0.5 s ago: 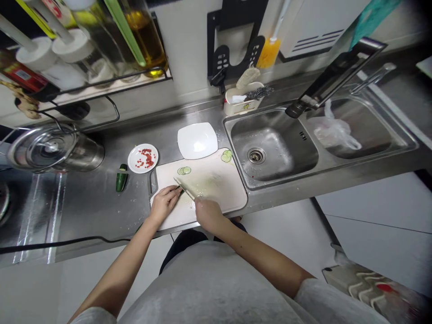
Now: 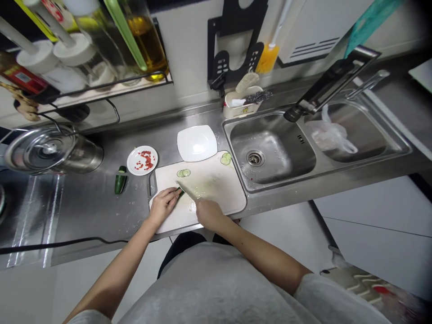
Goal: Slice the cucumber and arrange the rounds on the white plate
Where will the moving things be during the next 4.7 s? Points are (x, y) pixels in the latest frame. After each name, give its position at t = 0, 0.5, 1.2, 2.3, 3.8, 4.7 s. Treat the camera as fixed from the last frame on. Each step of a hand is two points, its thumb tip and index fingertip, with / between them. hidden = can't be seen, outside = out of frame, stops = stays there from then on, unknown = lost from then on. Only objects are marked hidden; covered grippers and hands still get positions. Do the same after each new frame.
kitchen knife with black handle: (189, 193) (186, 191) (199, 194) (205, 194) (191, 197) hidden
long cucumber: (155, 212) (155, 212) (156, 216) (153, 221) (156, 218) (156, 216)
thin cucumber round: hidden hidden (190, 187) (191, 173) stops
left hand: (177, 196)/(182, 191) (177, 196)/(182, 191) (177, 186)/(178, 178) (187, 171)/(189, 171) (180, 196)/(182, 192) (180, 196)/(182, 194)
right hand: (202, 211)/(198, 209) (198, 209)/(195, 207) (210, 207)/(207, 195) (219, 209)/(216, 198) (200, 209)/(201, 209) unknown

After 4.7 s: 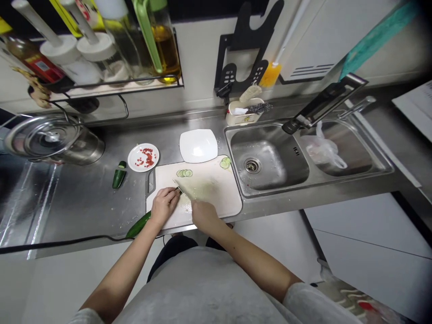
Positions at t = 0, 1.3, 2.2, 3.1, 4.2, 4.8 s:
kitchen knife with black handle: hidden (188, 197) (210, 189) (218, 196) (217, 186) (190, 195)
left hand: (178, 195)/(180, 193) (178, 195)/(181, 192) (174, 188)/(176, 184) (190, 175)/(188, 171) (174, 187)/(176, 183) (177, 196)/(180, 191)

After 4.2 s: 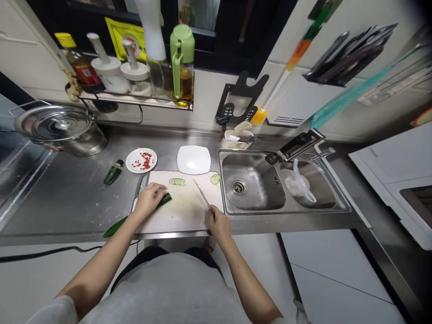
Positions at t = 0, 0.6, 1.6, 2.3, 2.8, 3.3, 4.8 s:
kitchen knife with black handle: (204, 197) (178, 202) (177, 205) (176, 204) (175, 204) (184, 201) (198, 204)
thin cucumber round: hidden hidden hidden hidden hidden (175, 190) (186, 182)
left hand: (165, 191)/(167, 188) (166, 200)/(170, 196) (166, 199)/(169, 196) (166, 199)/(170, 196) (165, 199)/(169, 196) (162, 194)/(165, 190) (184, 179)/(184, 180)
right hand: (211, 211)/(208, 206) (184, 214)/(185, 216) (183, 218)/(183, 218) (184, 218)/(182, 218) (183, 218)/(180, 217) (189, 216)/(192, 204) (204, 219)/(206, 210)

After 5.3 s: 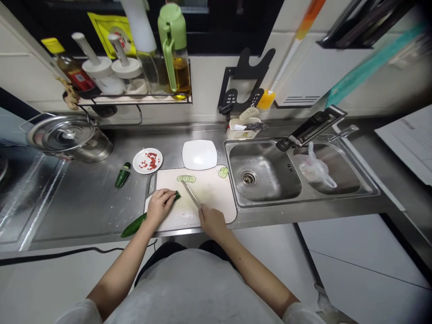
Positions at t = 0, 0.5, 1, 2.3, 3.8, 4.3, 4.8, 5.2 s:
kitchen knife with black handle: (194, 197) (187, 201) (186, 199) hidden hidden hidden (209, 193) (209, 192)
long cucumber: (149, 214) (149, 214) (149, 214) (148, 214) (146, 219) (146, 219) (149, 215) (119, 212)
left hand: (174, 196)/(176, 193) (175, 197)/(178, 194) (175, 197)/(178, 195) (175, 196)/(178, 195) (192, 187)/(195, 186) (190, 182)/(193, 179) (154, 217)/(161, 201) (127, 209)/(125, 197)
right hand: (201, 210)/(201, 210) (194, 213)/(194, 213) (194, 215)/(192, 214) unknown

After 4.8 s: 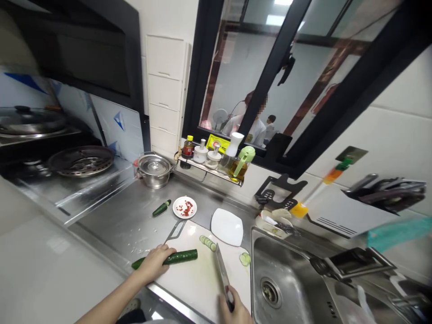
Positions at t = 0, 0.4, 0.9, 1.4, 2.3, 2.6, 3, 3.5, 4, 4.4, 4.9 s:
kitchen knife with black handle: (223, 274) (225, 272) (227, 275) (232, 282) (229, 285) (206, 284) (200, 280) (197, 279) (196, 277) (197, 278) (203, 292)
long cucumber: (165, 259) (142, 239) stops
thin cucumber round: (214, 247) (214, 247) (214, 247) (214, 247) (203, 258) (190, 259) (188, 257) (188, 258) stops
left hand: (164, 266)/(177, 252) (147, 241)/(152, 228) (151, 238)/(150, 224) (207, 249)/(210, 244) (201, 254)/(201, 252) (186, 255)/(187, 253) (185, 255)/(188, 253) (185, 255)/(188, 253) (185, 256)/(188, 253) (184, 256)/(188, 253) (186, 256)/(189, 257)
right hand: (225, 293)/(226, 287) (226, 290)/(227, 286) (229, 294)/(230, 288) (232, 303)/(233, 297) (231, 309)/(228, 301) (214, 303)/(212, 304) (210, 298)/(209, 301) (207, 302)/(205, 300) (206, 305)/(203, 296) (207, 309)/(204, 298) (214, 317)/(211, 314)

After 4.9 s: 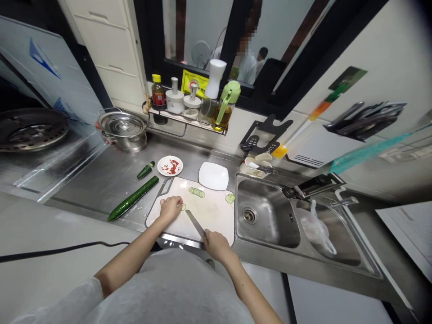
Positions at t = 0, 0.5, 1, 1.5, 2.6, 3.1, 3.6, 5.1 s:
kitchen knife with black handle: (197, 226) (209, 221) (215, 219) (216, 219) (194, 225) (191, 221) (191, 220) (206, 227)
thin cucumber round: (203, 194) (203, 194) (202, 194) (200, 195) (183, 208) (183, 208) (182, 206) (168, 204)
thin cucumber round: (183, 207) (169, 203) (168, 205) (168, 205) hidden hidden hidden hidden
left hand: (180, 205)/(182, 204) (164, 202)/(167, 202) (199, 193)/(201, 189) (200, 195)/(201, 196) (181, 207)/(183, 205) (181, 206)/(183, 205) (181, 206)/(183, 205) (165, 202)/(167, 201)
right hand: (208, 239)/(206, 237) (216, 231)/(215, 233) (221, 231)/(220, 232) (223, 232)/(221, 234) (203, 236)/(202, 236) (201, 237)/(199, 233) (200, 235)/(198, 232) (211, 238)/(211, 240)

